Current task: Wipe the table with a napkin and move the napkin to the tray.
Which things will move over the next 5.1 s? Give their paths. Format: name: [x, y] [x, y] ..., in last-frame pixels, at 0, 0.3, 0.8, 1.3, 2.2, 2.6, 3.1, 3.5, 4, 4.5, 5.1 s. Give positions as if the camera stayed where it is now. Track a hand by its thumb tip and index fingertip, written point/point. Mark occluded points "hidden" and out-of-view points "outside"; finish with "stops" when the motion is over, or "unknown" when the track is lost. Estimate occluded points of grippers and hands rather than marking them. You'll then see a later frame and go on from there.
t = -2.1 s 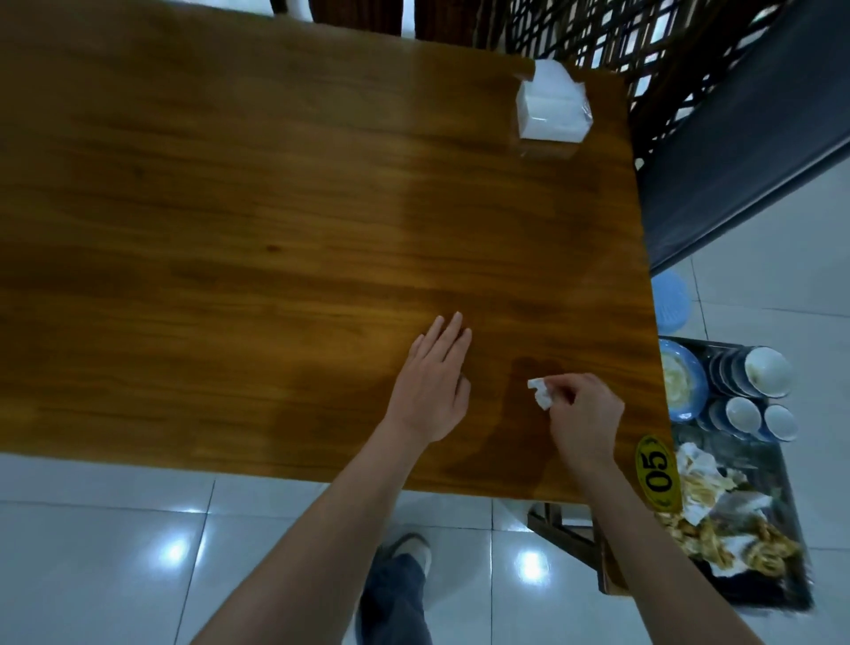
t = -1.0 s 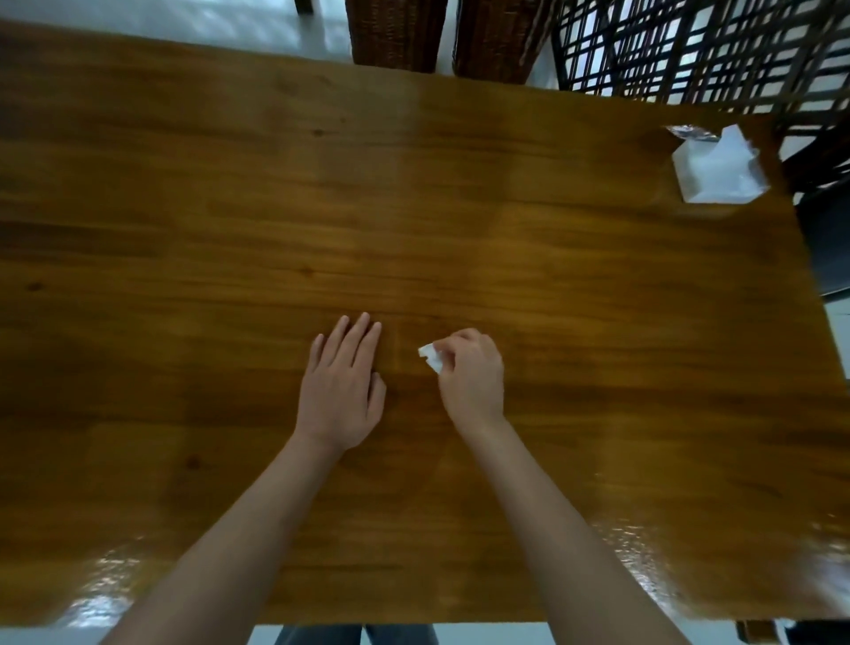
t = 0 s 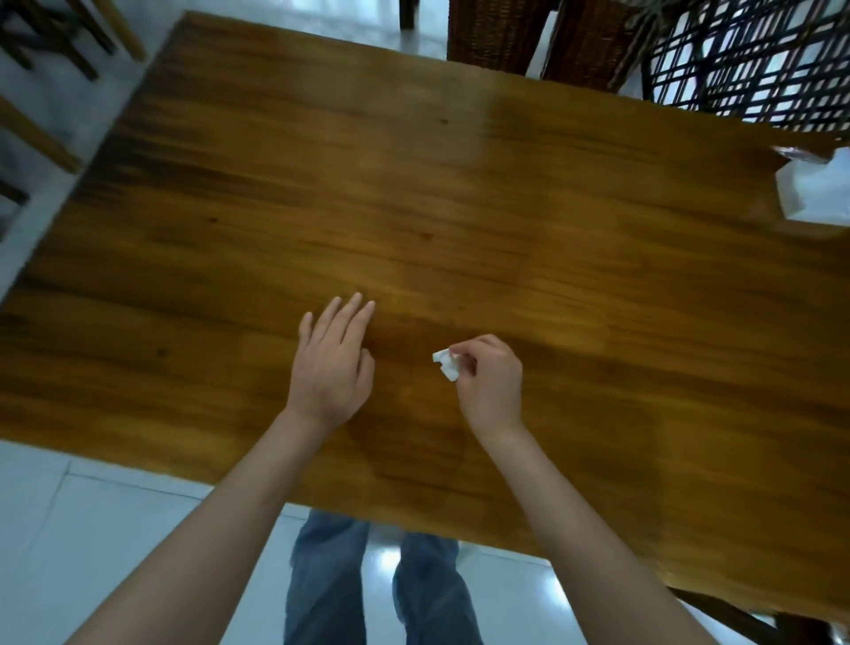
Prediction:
small crumpled white napkin: [448, 363] [366, 365] [339, 365] [401, 322] [403, 237] [388, 243] [331, 280] [228, 229] [207, 237] [178, 283] [169, 335]
left hand: [364, 343]/[366, 304] [285, 344]/[295, 306] [295, 312]/[310, 276] [297, 310]/[311, 276] [298, 313]/[312, 277] [296, 311]/[311, 279] [253, 285]/[269, 255] [129, 233]/[136, 199] [137, 239]/[149, 209] stops
right hand: [463, 351]/[452, 346] [379, 351]/[375, 342] [358, 355]/[351, 350] [416, 322]/[414, 312] [420, 233]/[414, 227] [403, 239]/[398, 231] [348, 269]/[344, 261] [240, 222]/[240, 212] [217, 222]/[216, 223] [188, 277]/[189, 276] [179, 341]/[175, 333]

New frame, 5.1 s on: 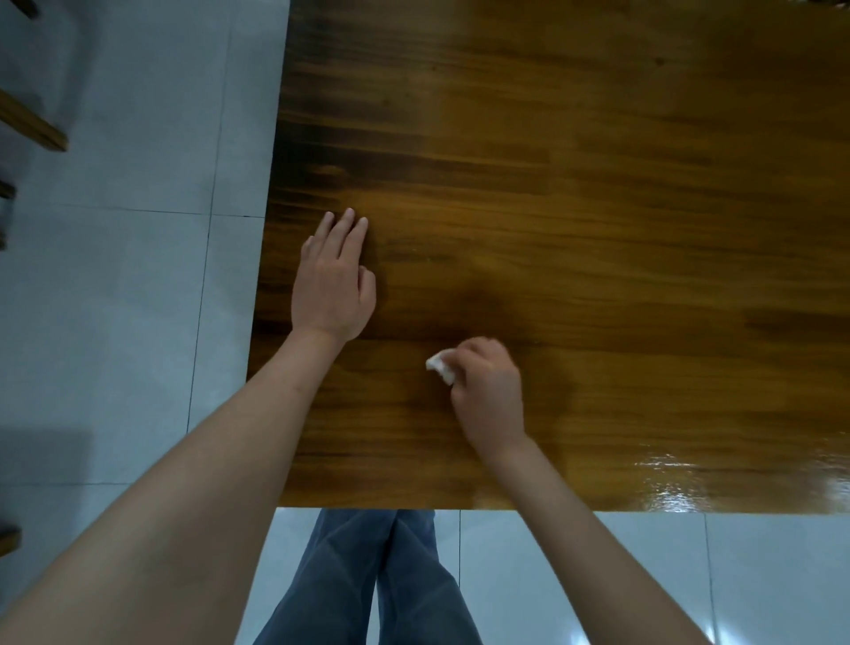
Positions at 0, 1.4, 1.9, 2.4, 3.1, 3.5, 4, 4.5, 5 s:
small crumpled white napkin: [441, 366] [473, 294] [457, 44] [456, 88] [452, 130] [396, 79] [370, 112] [507, 141] [662, 101]
left hand: [365, 257]/[361, 215] [384, 221]/[384, 187] [387, 108]/[368, 63] [385, 104]/[369, 67] [374, 126]/[354, 73] [355, 148]/[329, 103] [354, 148]/[330, 104] [350, 156]/[330, 107] [560, 104]/[550, 55]
right hand: [455, 370]/[448, 362] [471, 289]/[468, 289] [456, 43]/[457, 30] [464, 76]/[452, 78] [461, 122]/[448, 117] [404, 72]/[397, 65] [377, 105]/[370, 100] [520, 135]/[513, 128] [680, 95]/[668, 87]

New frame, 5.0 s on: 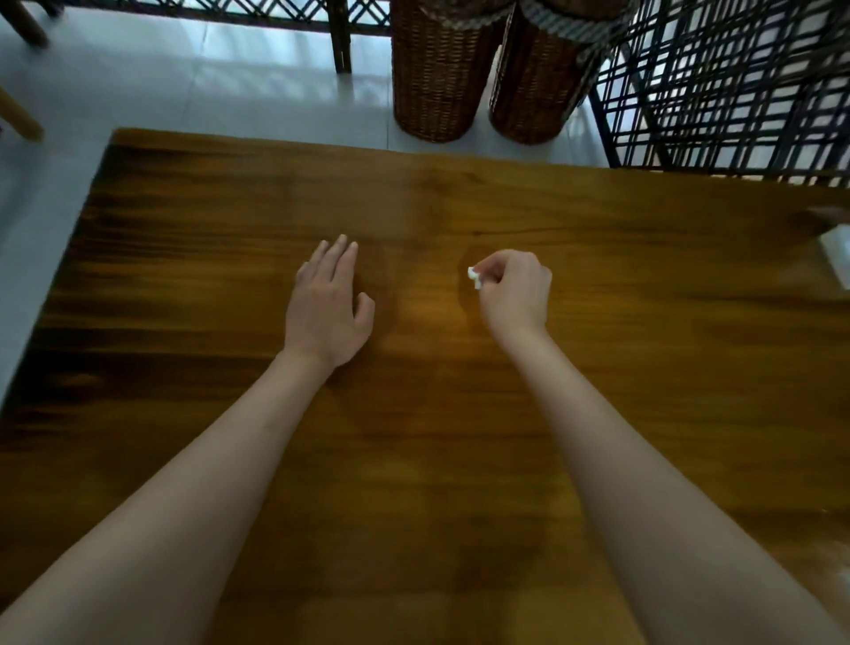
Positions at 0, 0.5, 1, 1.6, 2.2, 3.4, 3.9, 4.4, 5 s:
small crumpled white napkin: [474, 277] [504, 203] [470, 218] [468, 262] [559, 327] [614, 261] [620, 278] [561, 243] [613, 281]
left hand: [363, 287]/[350, 240] [427, 251]/[414, 213] [422, 253]/[412, 213] [420, 252]/[412, 214] [468, 303]/[471, 259] [561, 295]/[541, 259] stops
right hand: [488, 272]/[478, 264] [511, 200]/[510, 193] [480, 210]/[472, 205] [479, 251]/[468, 249] [576, 323]/[565, 312] [626, 254]/[614, 248] [629, 271]/[616, 269] [572, 230]/[558, 232] [620, 271]/[607, 271]

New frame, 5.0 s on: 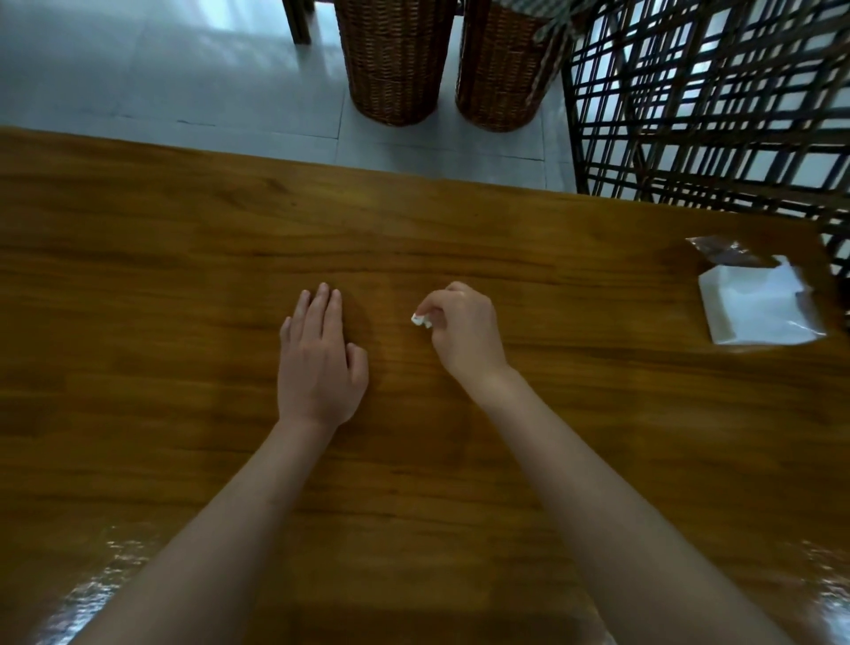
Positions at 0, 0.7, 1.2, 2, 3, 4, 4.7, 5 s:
small crumpled white napkin: [421, 321] [606, 246] [580, 244] [576, 435] [566, 518] [487, 293] [537, 378] [568, 506]
left hand: [349, 339]/[330, 292] [501, 302]/[492, 253] [499, 302]/[487, 261] [456, 405]/[455, 355] [423, 458]/[416, 404] [441, 329]/[432, 286] [441, 359]/[439, 308] [455, 488]/[468, 427]
right hand: [428, 309]/[418, 307] [620, 242]/[617, 232] [596, 236]/[584, 230] [593, 429]/[577, 419] [586, 515]/[571, 494] [499, 279]/[483, 287] [555, 367]/[533, 366] [582, 498]/[563, 494]

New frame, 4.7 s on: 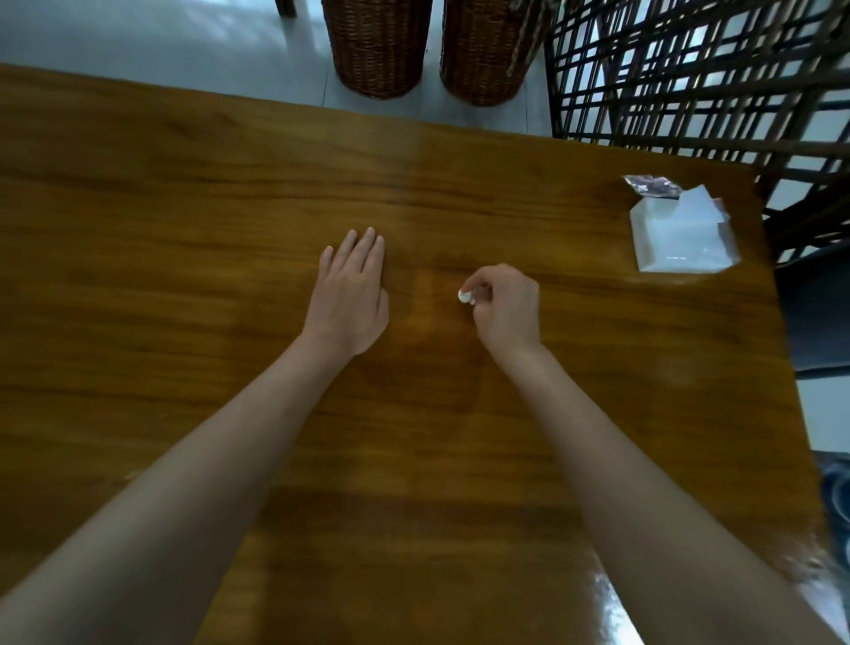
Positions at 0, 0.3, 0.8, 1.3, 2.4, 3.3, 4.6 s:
small crumpled white napkin: [466, 297] [479, 400] outside outside outside outside hidden
left hand: [377, 279]/[376, 232] [376, 384]/[389, 327] outside/[313, 629] outside outside outside outside
right hand: [482, 286]/[464, 287] [492, 392]/[474, 389] outside outside outside outside outside

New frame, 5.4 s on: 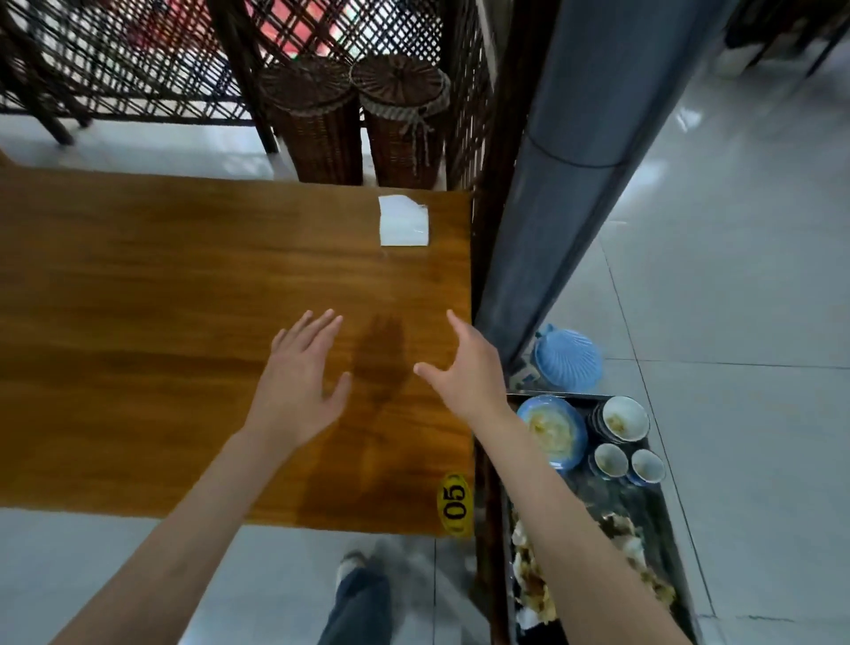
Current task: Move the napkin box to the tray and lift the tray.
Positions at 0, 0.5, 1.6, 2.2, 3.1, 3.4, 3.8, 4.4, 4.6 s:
plastic-wrapped box of white napkins: [404, 222] [404, 222] [403, 220] [428, 246] [604, 429] [612, 442] [598, 426] [562, 425] [561, 427]
left hand: [353, 365]/[340, 311] [356, 294]/[347, 252] [392, 241]/[389, 214] [413, 268]/[398, 232] [591, 446]/[583, 403] [597, 459]/[592, 414] [584, 451]/[557, 418] [550, 451]/[533, 418] [548, 448]/[530, 416]
right hand: [412, 360]/[450, 304] [404, 295]/[435, 252] [416, 241]/[421, 230] [447, 276]/[447, 260] [609, 462]/[618, 441] [619, 476]/[624, 450] [621, 453]/[616, 437] [586, 445]/[581, 438] [583, 445]/[579, 438]

